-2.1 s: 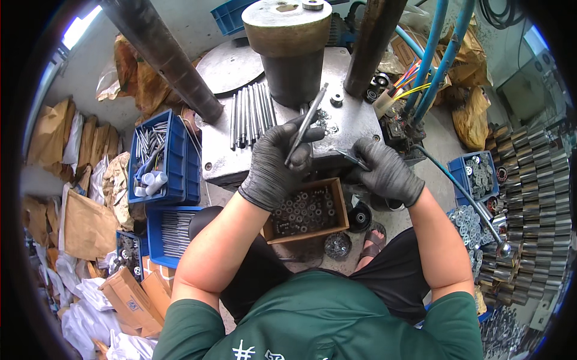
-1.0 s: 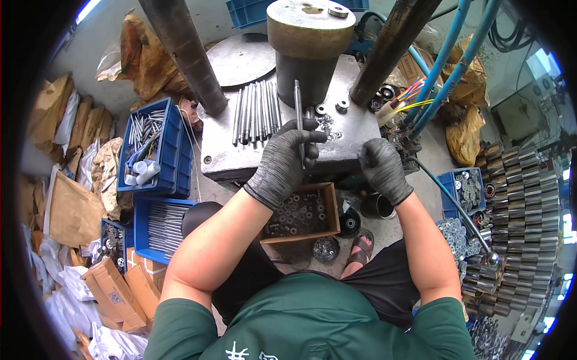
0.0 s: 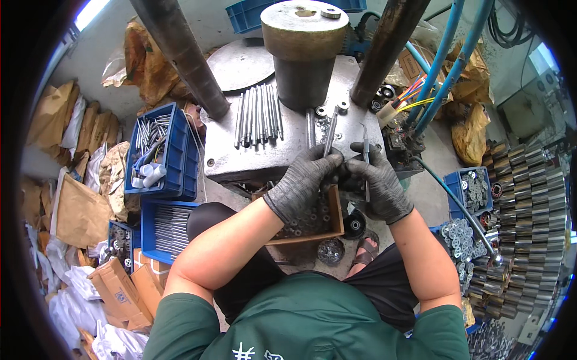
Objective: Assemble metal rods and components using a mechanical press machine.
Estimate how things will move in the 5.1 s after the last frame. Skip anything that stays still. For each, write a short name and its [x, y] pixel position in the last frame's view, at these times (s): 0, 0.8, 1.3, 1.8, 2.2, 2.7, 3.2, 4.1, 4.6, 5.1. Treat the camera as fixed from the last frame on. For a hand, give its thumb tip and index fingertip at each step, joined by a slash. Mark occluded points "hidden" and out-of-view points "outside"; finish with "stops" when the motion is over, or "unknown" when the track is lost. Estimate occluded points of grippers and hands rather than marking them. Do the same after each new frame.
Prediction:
metal circlip pliers: [366, 156] [350, 156] [360, 153] [381, 153] [367, 168] [361, 177] [358, 170] [347, 144] [350, 147] [364, 138]
steel rod: [328, 142] [305, 130] [313, 126] [327, 143] [335, 161] [334, 170] [277, 123] [227, 112] [222, 120] [216, 130]
steel rod: [238, 121] [238, 121] [238, 121] [238, 121] [238, 121] [238, 121] [238, 121] [238, 121] [224, 111] [233, 113]
left hand: [339, 157]/[342, 159] [319, 142]/[317, 144] [318, 138]/[322, 133] [319, 151]/[325, 135] [324, 164]/[332, 155] [330, 163]/[342, 165] [271, 137]/[276, 123] [233, 125]/[230, 113] [223, 116]/[225, 103] [250, 117]/[260, 97]
right hand: [352, 165]/[353, 149] [371, 166]/[357, 147] [369, 166]/[363, 146] [380, 168]/[376, 145] [375, 188]/[363, 165] [369, 194]/[355, 170] [357, 192]/[350, 176] [352, 150]/[349, 136] [358, 151]/[351, 139] [366, 147]/[365, 135]

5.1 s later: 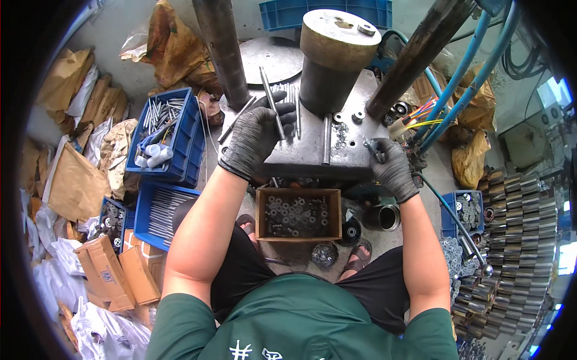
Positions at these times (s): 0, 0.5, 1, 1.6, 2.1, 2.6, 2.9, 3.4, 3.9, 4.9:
metal circlip pliers: [372, 148] [365, 137] [362, 151] [377, 146] [391, 142] [387, 150] [389, 146] [378, 132] [385, 136] [357, 154]
steel rod: [272, 103] [308, 112] [308, 113] [321, 120] [345, 140] [360, 148] [349, 141] [336, 135] [317, 117] [327, 124]
left hand: [274, 112]/[284, 95] [315, 125]/[323, 114] [316, 130]/[324, 120] [326, 135]/[333, 125] [356, 156]/[353, 148] [353, 157]/[350, 150] [358, 155]/[353, 153] [346, 148]/[341, 145] [331, 132]/[332, 135] [334, 139]/[330, 139]
right hand: [373, 157]/[374, 145] [367, 146]/[371, 139] [367, 156]/[370, 148] [370, 156]/[376, 154] [368, 150]/[372, 145] [368, 157]/[368, 149] [368, 154]/[371, 147] [372, 146]/[374, 138] [376, 152]/[380, 134] [374, 172]/[366, 147]

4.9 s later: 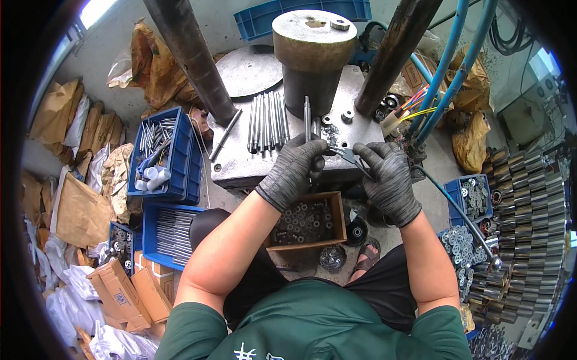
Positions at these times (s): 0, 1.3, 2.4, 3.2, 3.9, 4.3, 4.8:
metal circlip pliers: [350, 157] [393, 156] [357, 178] [369, 155] [364, 159] [383, 154] [375, 159]
steel rod: [308, 133] [336, 148] [344, 156] [315, 131] [308, 133] [339, 155] [350, 163]
left hand: [324, 143]/[320, 144] [327, 155]/[328, 144] [323, 162]/[345, 151] [313, 141]/[325, 127] [313, 151]/[316, 135] [346, 169]/[344, 160] [344, 176]/[345, 169]
right hand: [370, 173]/[358, 148] [394, 172]/[389, 149] [363, 196]/[351, 173] [375, 164]/[373, 149] [360, 165]/[365, 159] [361, 166]/[365, 154] [359, 173]/[358, 155]

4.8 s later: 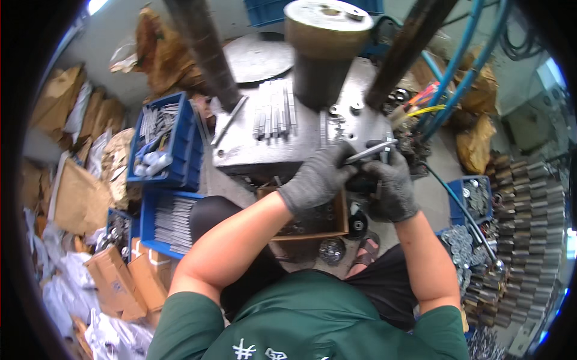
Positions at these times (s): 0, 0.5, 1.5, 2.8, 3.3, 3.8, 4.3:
metal circlip pliers: [386, 153] [392, 151] [394, 132] [358, 151] [362, 154] [397, 141] [396, 155]
steel rod: [361, 156] [364, 155] [360, 130] [316, 121] [321, 119] [350, 132] [349, 143]
left hand: [353, 169]/[355, 162] [361, 165]/[358, 157] [352, 147]/[352, 135] [334, 134]/[328, 134] [336, 136]/[334, 137] [334, 143]/[342, 128] [335, 149]/[344, 135]
right hand: [369, 166]/[369, 148] [377, 165]/[371, 139] [383, 142]/[381, 128] [379, 168]/[368, 143] [380, 165]/[370, 142] [394, 158]/[396, 137] [396, 173]/[394, 149]

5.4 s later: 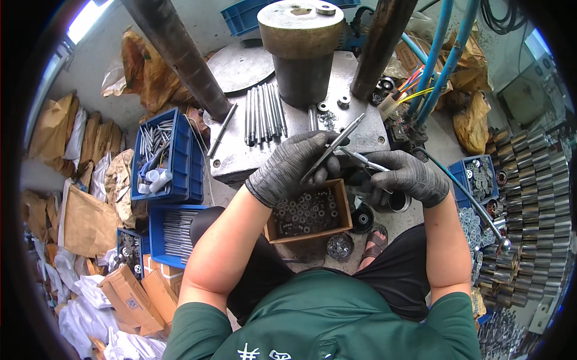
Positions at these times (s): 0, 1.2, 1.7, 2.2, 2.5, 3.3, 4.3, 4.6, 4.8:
metal circlip pliers: [365, 161] [372, 137] [375, 132] [354, 150] [361, 143] [376, 143] [432, 148] [435, 151] [422, 152]
steel rod: [334, 147] [226, 114] [226, 129] stops
steel rod: [247, 117] [247, 117] [247, 117] [245, 112] [225, 106] [307, 225] hidden hidden hidden
left hand: [324, 137]/[341, 142] [225, 128]/[230, 114] [244, 126]/[240, 116] [239, 127]/[234, 114] [216, 107]/[209, 99] [310, 142]/[307, 138] [304, 220]/[296, 212] [302, 207]/[294, 204] [321, 204]/[321, 205]
right hand: [374, 185]/[355, 165] [371, 158]/[368, 137] [375, 148]/[370, 131] [364, 155]/[360, 144] [368, 151]/[365, 142] [359, 159]/[361, 131] [410, 168]/[418, 133] [411, 168]/[421, 134] [403, 168]/[415, 130]

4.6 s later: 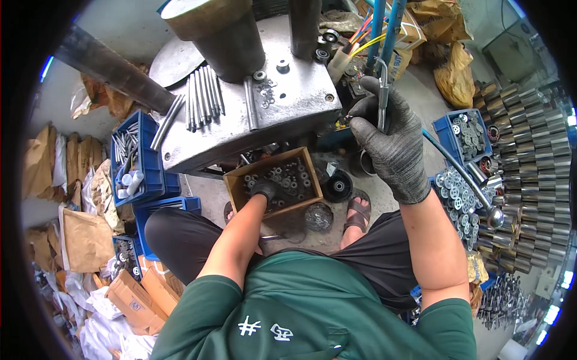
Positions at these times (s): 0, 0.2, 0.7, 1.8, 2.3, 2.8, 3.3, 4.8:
metal circlip pliers: [383, 99] [367, 103] [345, 106] [310, 116] [284, 121] [286, 127] [285, 127] [298, 147]
steel rod: hidden hidden [276, 136] [261, 127] [229, 119] [228, 116] [227, 116] [258, 135]
left hand: [273, 183]/[266, 181] [286, 177]/[289, 177] [279, 162]/[287, 145] [280, 137]/[286, 135] [249, 124]/[259, 126] [255, 125]/[253, 128] [255, 122]/[253, 125] [254, 140]/[270, 128]
right hand: [354, 125]/[361, 81] [345, 125]/[353, 78] [323, 132]/[331, 72] [285, 138]/[296, 105] [312, 143]/[296, 108] [316, 138]/[295, 117] [318, 136]/[294, 116] [309, 165]/[295, 143]

